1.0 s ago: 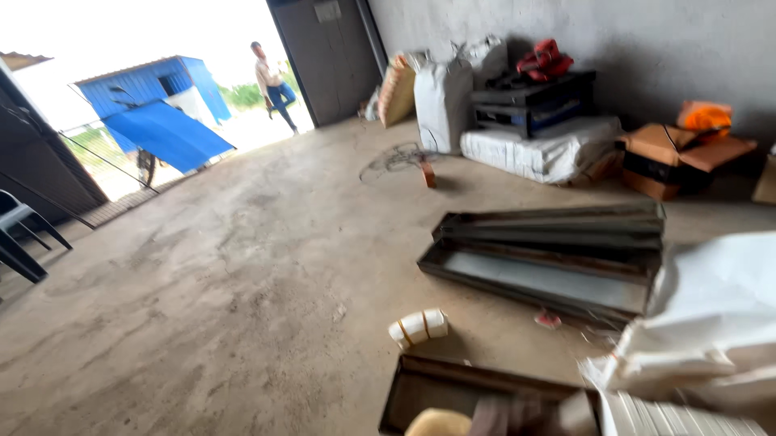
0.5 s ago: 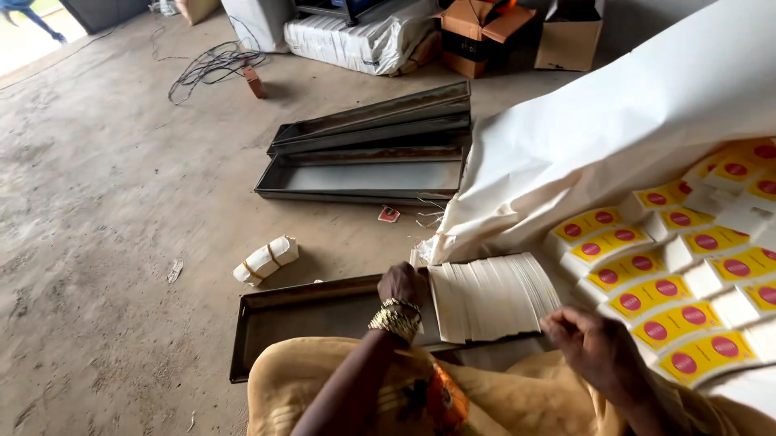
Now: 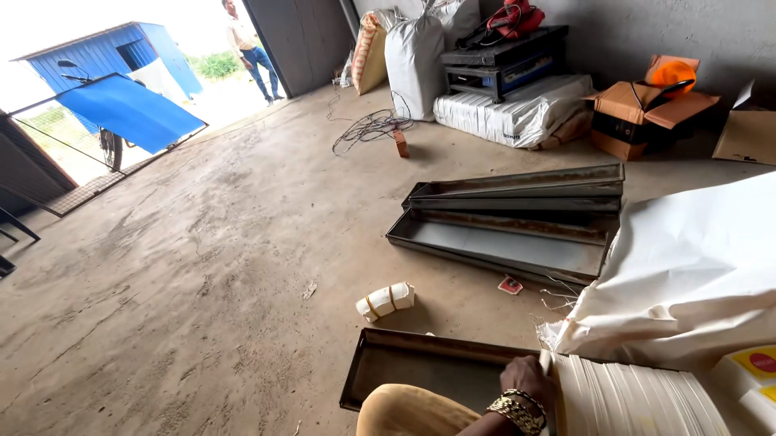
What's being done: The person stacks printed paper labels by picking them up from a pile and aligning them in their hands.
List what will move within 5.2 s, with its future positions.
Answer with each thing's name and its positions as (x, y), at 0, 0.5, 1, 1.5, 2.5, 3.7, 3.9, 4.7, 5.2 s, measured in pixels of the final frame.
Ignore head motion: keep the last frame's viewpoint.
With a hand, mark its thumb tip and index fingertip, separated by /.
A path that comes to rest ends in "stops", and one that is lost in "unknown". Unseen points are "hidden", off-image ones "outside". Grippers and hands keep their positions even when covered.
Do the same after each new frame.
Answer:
small stack of yellow printed paper labels: (765, 355) (765, 355) (765, 355) (765, 355) (765, 355) (769, 355) (766, 356) (538, 378) (637, 413)
left hand: (546, 378)/(539, 386) (566, 394)/(547, 404) (566, 435)/(540, 408) (565, 421)/(536, 374) (569, 385)/(555, 360) (574, 378)/(564, 363) (596, 372)/(592, 367) (554, 365)/(568, 367) (631, 421)/(632, 393)

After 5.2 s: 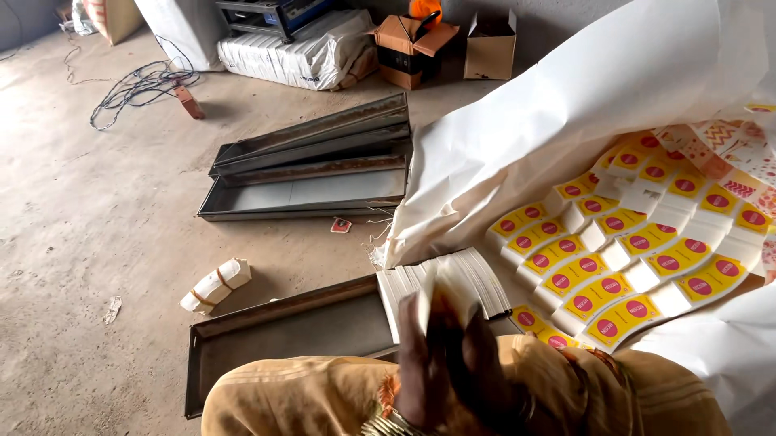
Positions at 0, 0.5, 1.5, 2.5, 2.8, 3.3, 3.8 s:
small stack of yellow printed paper labels: (441, 303) (435, 333) outside outside outside outside outside
left hand: (433, 312)/(432, 289) (408, 311)/(432, 297) outside outside outside outside outside
right hand: (448, 325)/(452, 297) (455, 308)/(448, 283) outside/(247, 402) outside/(246, 401) outside/(259, 426) outside/(260, 407) outside/(246, 424)

